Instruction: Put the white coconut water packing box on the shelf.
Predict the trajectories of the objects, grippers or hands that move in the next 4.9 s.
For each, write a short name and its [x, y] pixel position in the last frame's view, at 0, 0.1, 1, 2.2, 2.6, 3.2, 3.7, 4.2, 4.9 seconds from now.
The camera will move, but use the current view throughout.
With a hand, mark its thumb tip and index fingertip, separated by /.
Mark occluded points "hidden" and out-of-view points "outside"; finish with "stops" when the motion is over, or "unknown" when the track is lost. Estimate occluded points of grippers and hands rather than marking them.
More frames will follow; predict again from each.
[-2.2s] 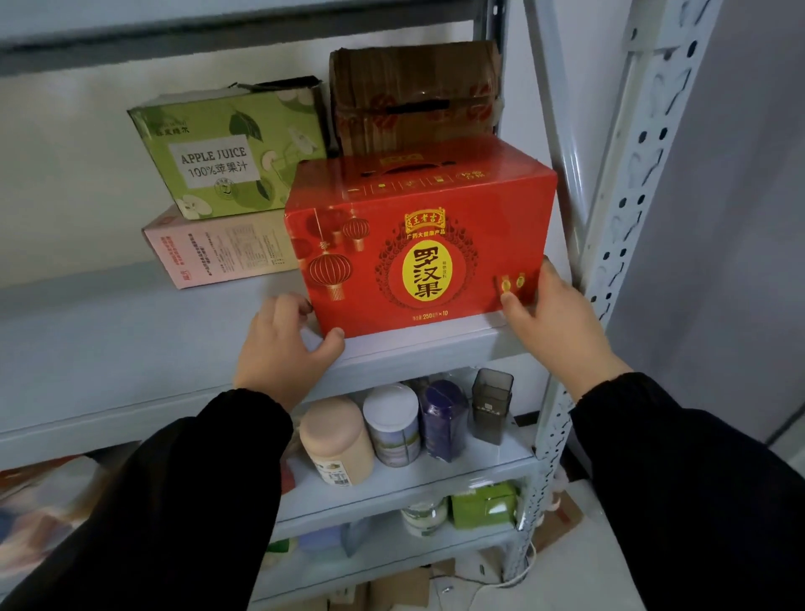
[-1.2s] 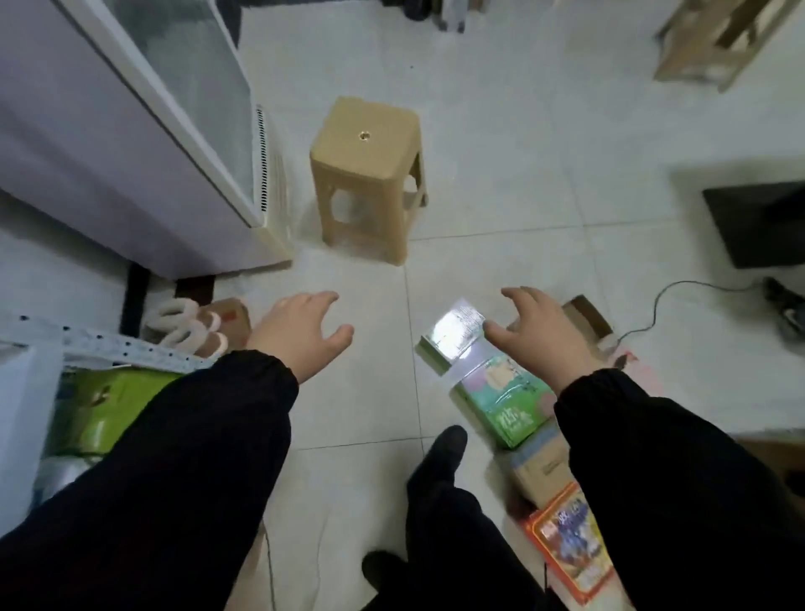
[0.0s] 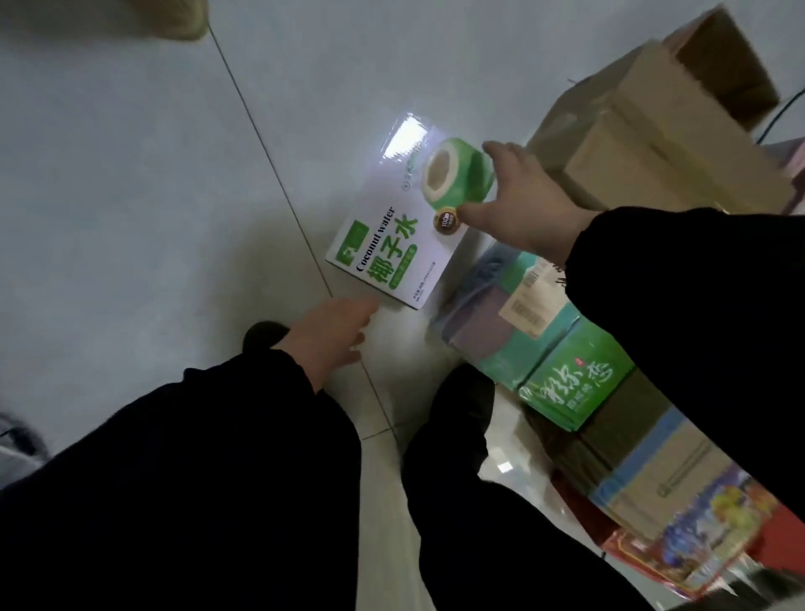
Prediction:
left hand: [378, 304]/[373, 313] [386, 286]/[377, 292] unknown

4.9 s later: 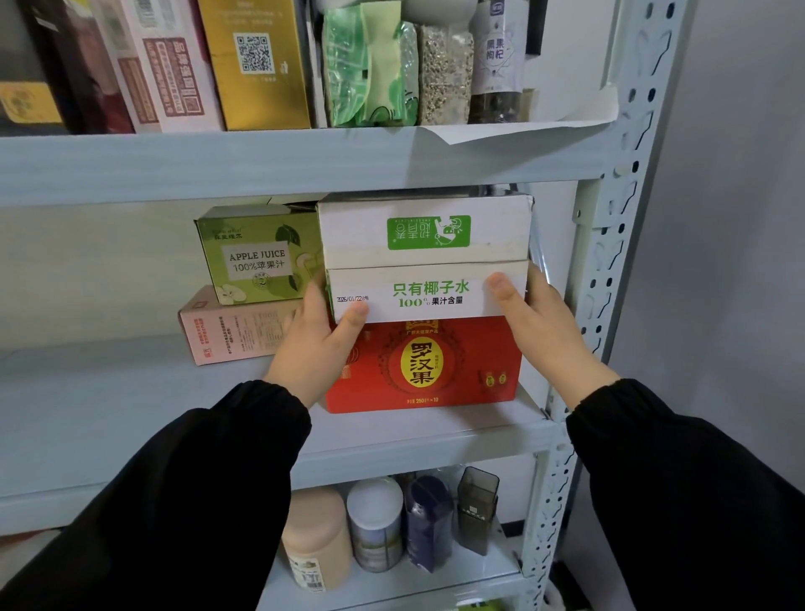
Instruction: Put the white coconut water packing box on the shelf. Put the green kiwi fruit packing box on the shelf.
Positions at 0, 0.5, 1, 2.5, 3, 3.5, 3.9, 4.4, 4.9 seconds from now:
left hand: [361, 298]/[337, 276] [330, 325]/[301, 294] [473, 534]/[476, 493] unknown
right hand: [497, 273]/[496, 260] [495, 311]/[516, 281] [569, 598]/[607, 524] unknown

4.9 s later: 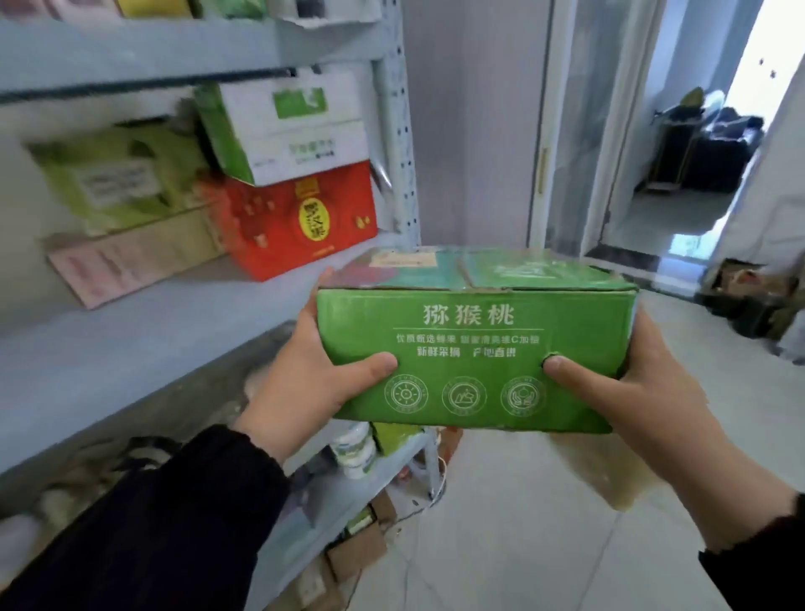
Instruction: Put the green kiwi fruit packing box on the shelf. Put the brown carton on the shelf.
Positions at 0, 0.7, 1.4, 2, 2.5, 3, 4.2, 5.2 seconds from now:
green kiwi fruit box: [475, 343] [144, 389] [111, 318] [140, 291] [154, 284] [158, 281] [151, 284] hidden
left hand: [396, 364]/[337, 280] [48, 501]/outside [69, 390]/outside [92, 361]/[27, 343] [110, 374]/[67, 371] [118, 361]/[83, 362] [140, 412]/[111, 415] [666, 550]/[656, 506]
right hand: [556, 363]/[588, 298] [268, 373]/[282, 264] [207, 319]/[217, 262] [228, 307]/[244, 278] [247, 291]/[259, 285] [257, 291]/[277, 289] [279, 318]/[280, 294] outside

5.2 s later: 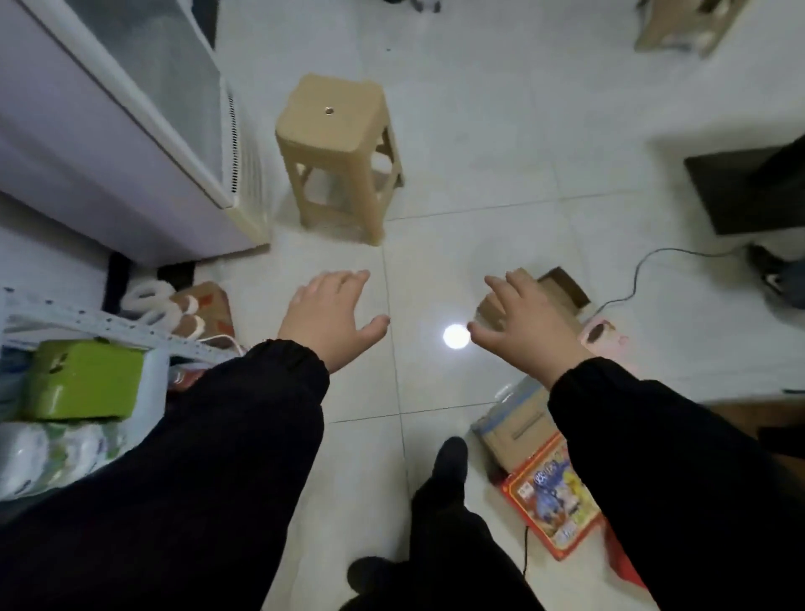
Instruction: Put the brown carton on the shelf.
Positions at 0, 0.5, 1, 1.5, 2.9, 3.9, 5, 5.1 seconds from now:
brown carton with shipping label: [509, 309] [509, 309] [509, 309] [509, 309] [544, 270] outside hidden hidden
left hand: [383, 311]/[362, 268] [545, 266]/[534, 234] [553, 244]/[548, 226] [533, 273]/[527, 261] [520, 232]/[528, 224] outside unknown
right hand: [470, 321]/[490, 276] [610, 309]/[635, 290] [603, 304]/[623, 312] [574, 318]/[585, 323] [595, 270]/[601, 277] outside unknown

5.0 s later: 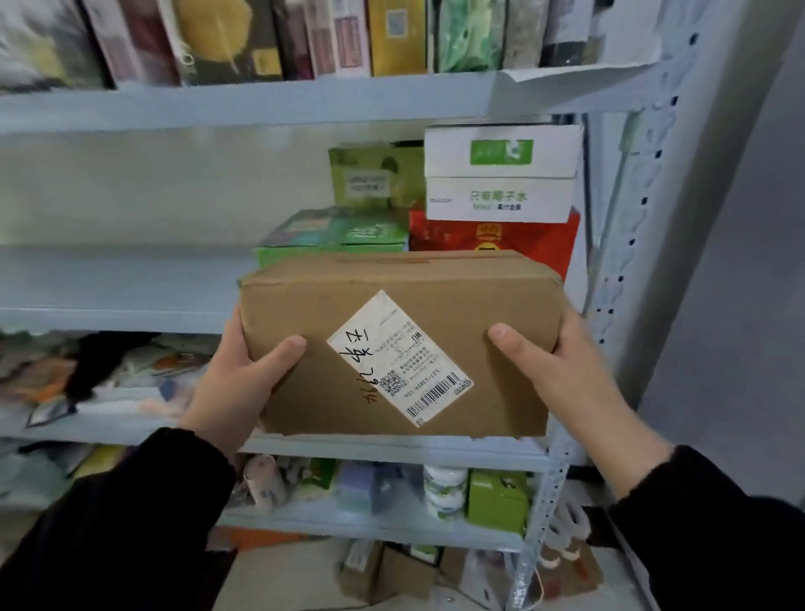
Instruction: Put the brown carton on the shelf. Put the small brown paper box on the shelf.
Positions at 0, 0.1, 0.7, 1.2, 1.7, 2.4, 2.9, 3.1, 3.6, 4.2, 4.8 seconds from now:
brown carton with shipping label: [402, 346] [323, 339] [154, 225] [186, 216] [250, 193] [309, 184] [315, 181] stops
left hand: [307, 338]/[283, 300] [230, 334]/[205, 301] [91, 255]/[71, 226] [113, 251]/[96, 228] [203, 201]/[181, 186] [265, 192]/[250, 175] [280, 220]/[255, 200] [255, 234]/[242, 221] [406, 349]/[424, 342] outside unknown
right hand: [494, 328]/[516, 281] [415, 320]/[450, 261] [246, 203]/[274, 160] [272, 206]/[308, 146] [328, 177]/[348, 154] [381, 222]/[421, 182] [377, 246]/[414, 195] [381, 258]/[415, 208] [438, 379]/[475, 349] unknown

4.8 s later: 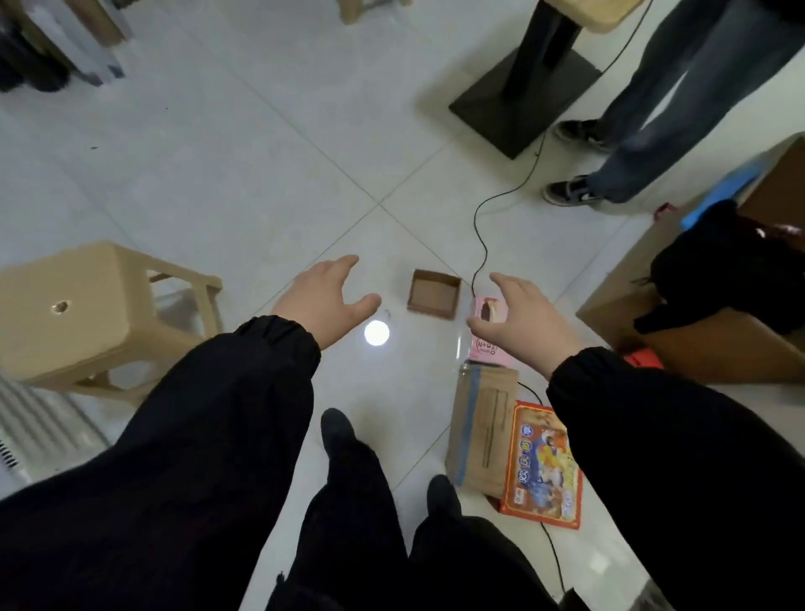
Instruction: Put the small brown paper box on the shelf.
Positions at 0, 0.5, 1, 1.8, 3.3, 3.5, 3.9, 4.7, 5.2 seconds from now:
small open brown paper box: [434, 294] [434, 294] [434, 294] [424, 231] hidden hidden hidden hidden hidden
left hand: [374, 291]/[354, 251] [427, 239]/[414, 218] [422, 275]/[412, 268] [380, 244]/[370, 236] unknown
right hand: [470, 318]/[494, 273] [480, 270]/[502, 256] [458, 295]/[468, 281] [440, 229]/[437, 232] unknown

